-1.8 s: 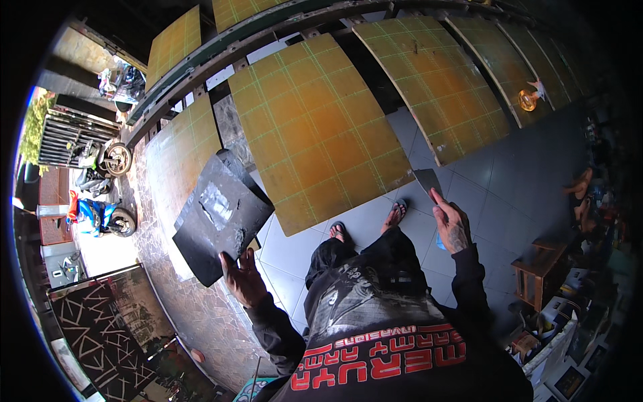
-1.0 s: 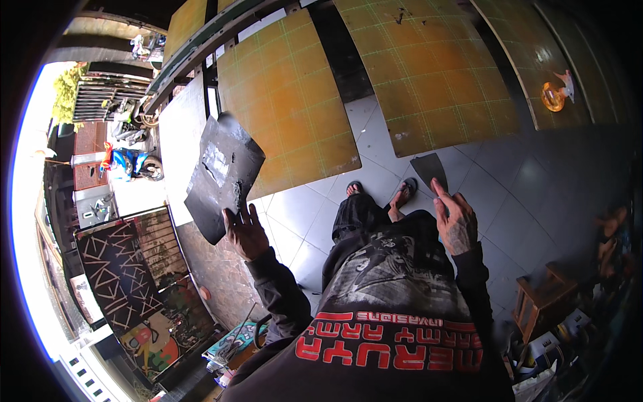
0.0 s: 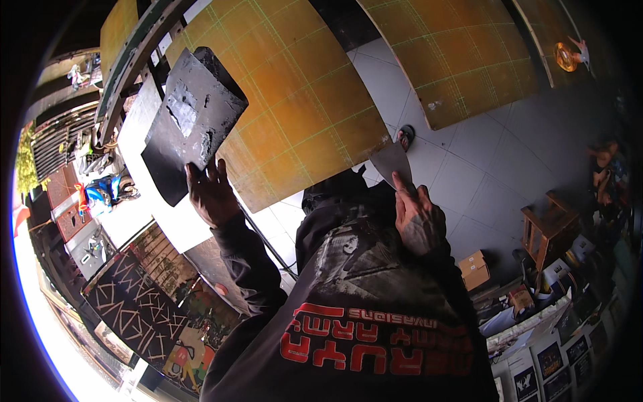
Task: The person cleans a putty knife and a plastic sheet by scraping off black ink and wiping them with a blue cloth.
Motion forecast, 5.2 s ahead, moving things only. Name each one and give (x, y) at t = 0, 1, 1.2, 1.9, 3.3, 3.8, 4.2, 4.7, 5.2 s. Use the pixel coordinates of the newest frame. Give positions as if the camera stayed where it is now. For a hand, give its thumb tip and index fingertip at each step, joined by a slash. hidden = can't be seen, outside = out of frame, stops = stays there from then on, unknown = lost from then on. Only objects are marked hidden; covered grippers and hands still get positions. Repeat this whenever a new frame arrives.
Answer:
black plastic sheet: (194, 123) (204, 102) (205, 104) (205, 109) (211, 97) (209, 99) (214, 100) (212, 99) (217, 102)
metal putty knife: (396, 171) (396, 169) (395, 162) (395, 128) (388, 164) (393, 161) (392, 151) (388, 141) (375, 145)
light blue cloth: hidden hidden hidden (405, 201) hidden (411, 233) (409, 225) (408, 217) (367, 219)
left hand: (191, 173)/(191, 161) (187, 150)/(189, 139) (188, 153)/(191, 143) (196, 162)/(197, 150) (192, 149)/(196, 138) (198, 147)/(196, 139) (197, 153)/(198, 142) (205, 147)/(199, 137) (212, 152)/(201, 140)
right hand: (400, 198)/(397, 172) (399, 193)/(397, 166) (402, 188)/(397, 161) (400, 154)/(396, 128) (396, 192)/(391, 168) (399, 184)/(394, 159) (398, 173)/(392, 146) (395, 164)/(389, 135) (368, 164)/(376, 139)

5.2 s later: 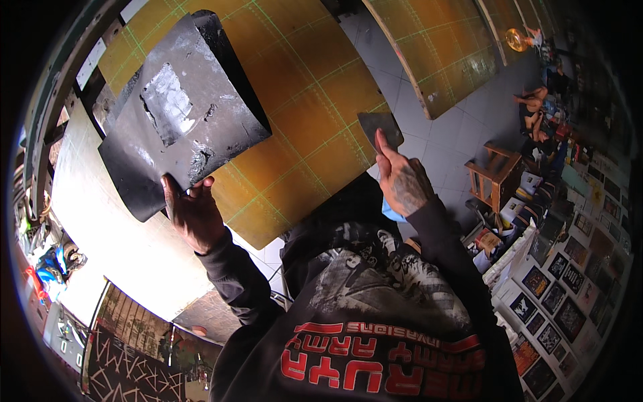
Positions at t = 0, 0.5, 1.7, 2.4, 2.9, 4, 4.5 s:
black plastic sheet: (183, 115) (184, 101) (256, 67) (138, 132) (119, 152) (194, 69) (336, 58)
metal putty knife: (383, 139) (439, 70) (399, 158) (409, 140) (402, 128) (459, 89) (491, 128)
light blue cloth: (392, 212) (440, 166) (421, 208) (417, 210) (413, 195) (469, 184) (489, 193)
left hand: (189, 183)/(167, 171) (182, 175)/(168, 157) (214, 162)/(231, 134) (149, 196)/(147, 181) (146, 205)/(133, 197) (180, 154)/(190, 131) (240, 97)/(268, 93)
right hand: (380, 159)/(381, 133) (449, 97)/(443, 68) (426, 169)/(397, 183) (412, 163)/(416, 139) (405, 149)/(406, 125) (484, 137)/(444, 103) (505, 137)/(489, 157)

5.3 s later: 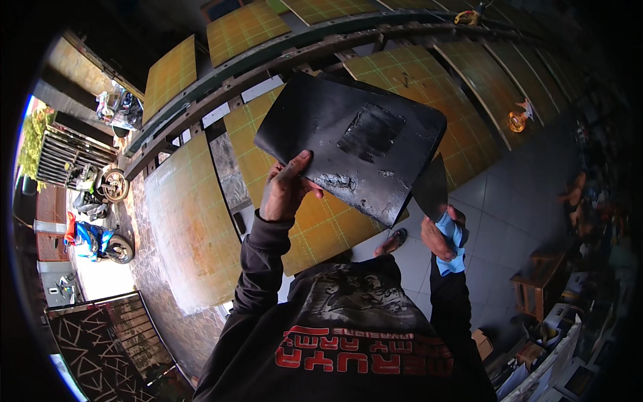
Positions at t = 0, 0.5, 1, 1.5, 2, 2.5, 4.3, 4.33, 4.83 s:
black plastic sheet: (352, 146) (358, 153) (367, 156) (377, 153) (381, 150) (379, 149) (378, 90) (380, 91) (392, 101)
metal putty knife: (432, 196) (431, 205) (435, 213) (443, 215) (450, 214) (455, 210) (437, 139) (437, 138) (434, 155)
light blue cloth: (450, 244) (452, 250) (471, 245) (484, 244) (491, 244) (494, 244) (419, 190) (419, 189) (421, 176)
left hand: (301, 154)/(315, 162) (305, 158)/(319, 167) (312, 149)/(323, 158) (327, 143)/(336, 150) (326, 142)/(339, 144) (326, 143)/(339, 145) (385, 135)/(400, 143) (391, 139)/(393, 136) (389, 143)/(409, 158)
right hand: (455, 206)/(425, 216) (455, 210)/(425, 226) (460, 212)/(433, 237) (471, 214)/(444, 241) (476, 214)/(453, 239) (482, 212)/(457, 231) (419, 151)/(414, 149) (418, 150)/(414, 148) (416, 145)/(417, 140)

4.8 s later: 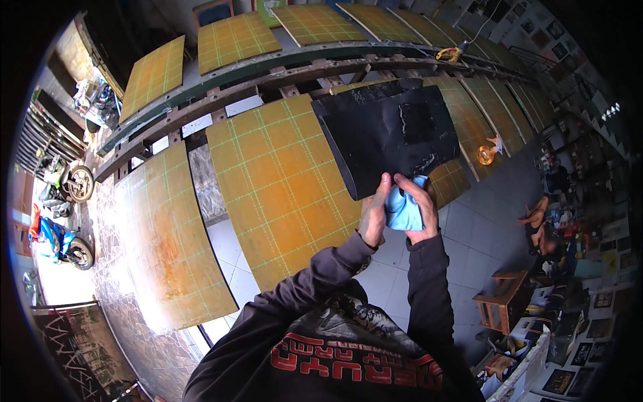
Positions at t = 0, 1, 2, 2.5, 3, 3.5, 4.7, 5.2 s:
black plastic sheet: (386, 136) (383, 124) (259, 181) (237, 251) (294, 227) (389, 136) (414, 117) (398, 116)
metal putty knife: (419, 188) (408, 215) (422, 230) (424, 185) (453, 166) (469, 161) (468, 165) (460, 167)
light blue cloth: (405, 207) (424, 269) (440, 236) (445, 224) (450, 210) (451, 202) (462, 202) (453, 204)
left hand: (380, 175)/(395, 190) (348, 152)/(348, 185) (274, 229)/(261, 218) (270, 292)/(256, 285) (330, 262)/(317, 253) (424, 183)/(399, 180) (440, 165)/(432, 165) (419, 171)/(400, 156)
right hand: (403, 178)/(404, 173) (417, 232)/(407, 244) (428, 245)/(423, 229) (436, 199)/(427, 190) (454, 183)/(445, 187) (468, 177)/(456, 171) (461, 205)/(455, 181) (457, 206)/(452, 183)

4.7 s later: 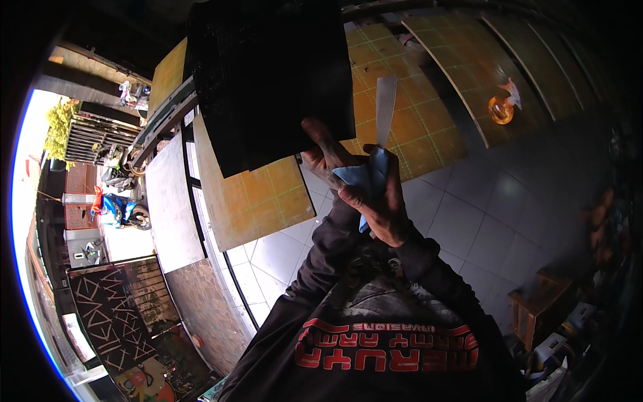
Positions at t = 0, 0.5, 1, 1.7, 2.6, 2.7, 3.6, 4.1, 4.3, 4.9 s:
black plastic sheet: (271, 82) (263, 86) (253, 112) (245, 111) (249, 116) (255, 124) (203, 229) (204, 249) (200, 247) (205, 240)
metal putty knife: (384, 123) (378, 126) (329, 118) (320, 116) (394, 153) (418, 167) (358, 81) (387, 186) (389, 183) (344, 79)
light blue cloth: (366, 179) (362, 180) (345, 157) (344, 150) (388, 192) (419, 206) (384, 102) (380, 102) (379, 103) (375, 104)
left hand: (328, 129)/(337, 128) (305, 140)/(291, 124) (314, 146)/(306, 139) (319, 147)/(296, 136) (287, 163)/(273, 153) (276, 172)/(269, 163) (236, 247)/(231, 246) (222, 272)/(226, 265) (219, 272)/(223, 265) (230, 260)/(224, 263)
right hand: (348, 185)/(367, 147) (364, 185)/(371, 150) (351, 162)/(353, 134) (354, 160)/(364, 140) (398, 178)/(409, 152) (421, 192)/(427, 169) (366, 90)/(362, 86) (395, 204)/(389, 188) (397, 202)/(391, 185) (351, 92)/(343, 81)

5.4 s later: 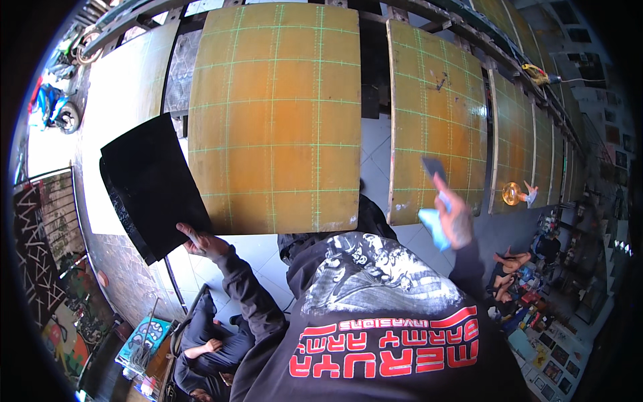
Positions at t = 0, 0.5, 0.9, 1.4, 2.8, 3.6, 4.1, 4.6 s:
black plastic sheet: (154, 186) (198, 118) (271, 114) (328, 124) (340, 167) (348, 141) (360, 139) (343, 143)
metal putty knife: (436, 174) (415, 142) (465, 202) (466, 179) (483, 179) (465, 128) (480, 186) (466, 186)
light blue cloth: (433, 225) (406, 201) (452, 245) (465, 229) (491, 225) (468, 169) (481, 231) (467, 238)
left hand: (184, 225)/(176, 219) (212, 188)/(203, 176) (270, 183)/(269, 172) (338, 188)/(326, 177) (349, 213)/(341, 204) (353, 185)/(346, 178) (365, 185)/(359, 181) (347, 187)/(340, 183)
right hand: (439, 197)/(439, 173) (410, 162)/(413, 141) (465, 216)/(467, 199) (466, 195)/(465, 180) (486, 196)/(484, 179) (466, 140)/(463, 129) (482, 201)/(483, 184) (465, 200)/(466, 183)

